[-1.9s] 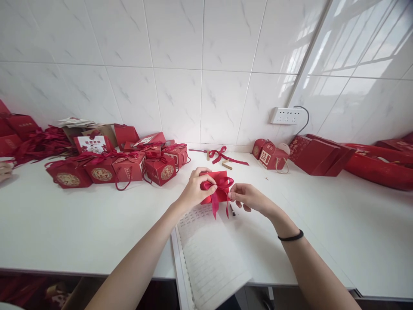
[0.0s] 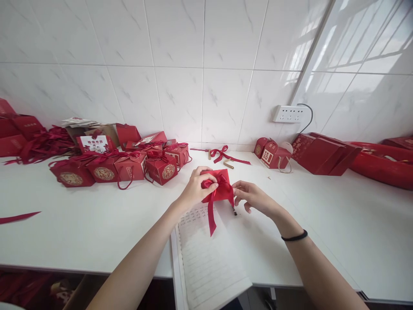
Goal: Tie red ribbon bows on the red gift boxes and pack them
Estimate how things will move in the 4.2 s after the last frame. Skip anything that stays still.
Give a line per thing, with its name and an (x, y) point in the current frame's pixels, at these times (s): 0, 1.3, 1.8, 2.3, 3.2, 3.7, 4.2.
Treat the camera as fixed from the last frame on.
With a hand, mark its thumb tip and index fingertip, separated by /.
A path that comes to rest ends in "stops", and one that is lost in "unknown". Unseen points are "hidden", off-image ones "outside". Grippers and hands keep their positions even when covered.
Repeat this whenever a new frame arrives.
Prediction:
left hand: (216, 185)/(216, 185) (215, 181)/(208, 176) (209, 178)/(205, 182) stops
right hand: (230, 190)/(233, 194) (226, 178)/(230, 187) (229, 176)/(232, 188) (232, 175)/(235, 187) (238, 175)/(236, 185) (238, 173)/(236, 180) (219, 202)/(232, 164)

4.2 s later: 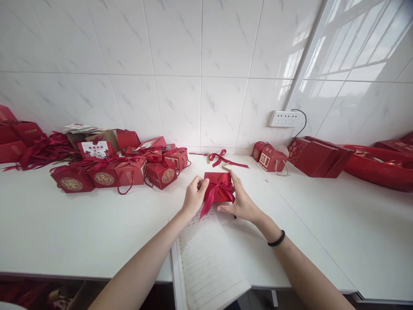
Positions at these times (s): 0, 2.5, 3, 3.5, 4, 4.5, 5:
red gift box with ribbon bow: (218, 188) outside outside hidden hidden hidden hidden
clear pen with black ends: (234, 216) hidden hidden (241, 184) (249, 186) (238, 203) (233, 199)
left hand: (208, 179)/(203, 189) outside outside (91, 246)/(81, 251) (213, 198)/(207, 203) (210, 210)/(210, 210) (211, 215)/(213, 211)

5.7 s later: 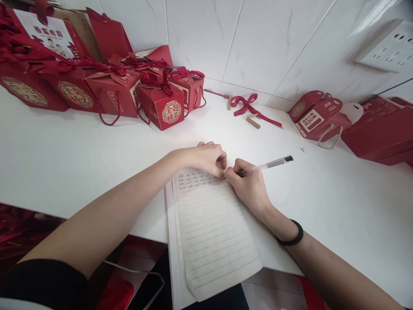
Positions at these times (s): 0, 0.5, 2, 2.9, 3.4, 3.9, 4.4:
red gift box with gold emblem and cord handle: (163, 105) (163, 105) (163, 105) (203, 109) (247, 138) (251, 144) (251, 144)
clear pen with black ends: (263, 167) (264, 168) (287, 160) (271, 161) (280, 160) (292, 164) (291, 162)
left hand: (222, 178)/(221, 171) (222, 177)/(222, 172) (222, 168)/(219, 166) (204, 124)/(188, 85) (242, 153)/(235, 113) (241, 152)/(233, 139) (239, 142)/(230, 142)
right hand: (230, 171)/(240, 180) (231, 170)/(241, 179) (260, 143)/(258, 152) (260, 142)/(256, 146) (266, 151)/(274, 151) (276, 159)/(278, 148) (269, 163)/(273, 151)

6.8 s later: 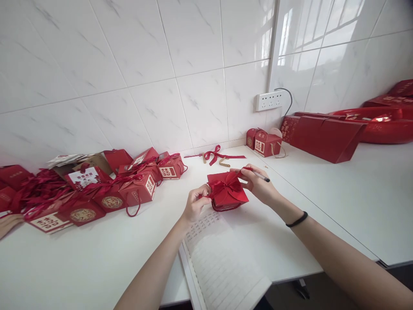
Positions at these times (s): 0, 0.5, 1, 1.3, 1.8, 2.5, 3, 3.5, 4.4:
clear pen with black ends: (257, 174) (261, 173) (260, 174) (259, 177) (258, 177) (264, 178) (265, 178) (267, 176) (257, 175)
left hand: (210, 200)/(200, 201) (207, 204)/(197, 204) (208, 189)/(205, 198) (212, 195)/(213, 183) (210, 191)/(207, 195) (209, 191)/(203, 199) (215, 189)/(208, 201) (208, 185)/(204, 200) (215, 189)/(212, 197)
right hand: (241, 168)/(245, 176) (243, 165)/(245, 173) (243, 164)/(240, 172) (242, 166)/(238, 173) (243, 167)/(237, 173) (242, 171)/(245, 175) (242, 171)/(246, 177) (245, 171)/(248, 177) (247, 170)/(253, 171)

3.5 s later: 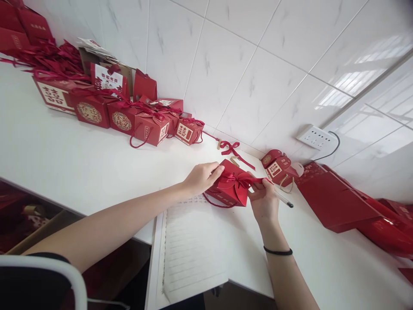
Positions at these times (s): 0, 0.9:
clear pen with black ends: (280, 196) (263, 189)

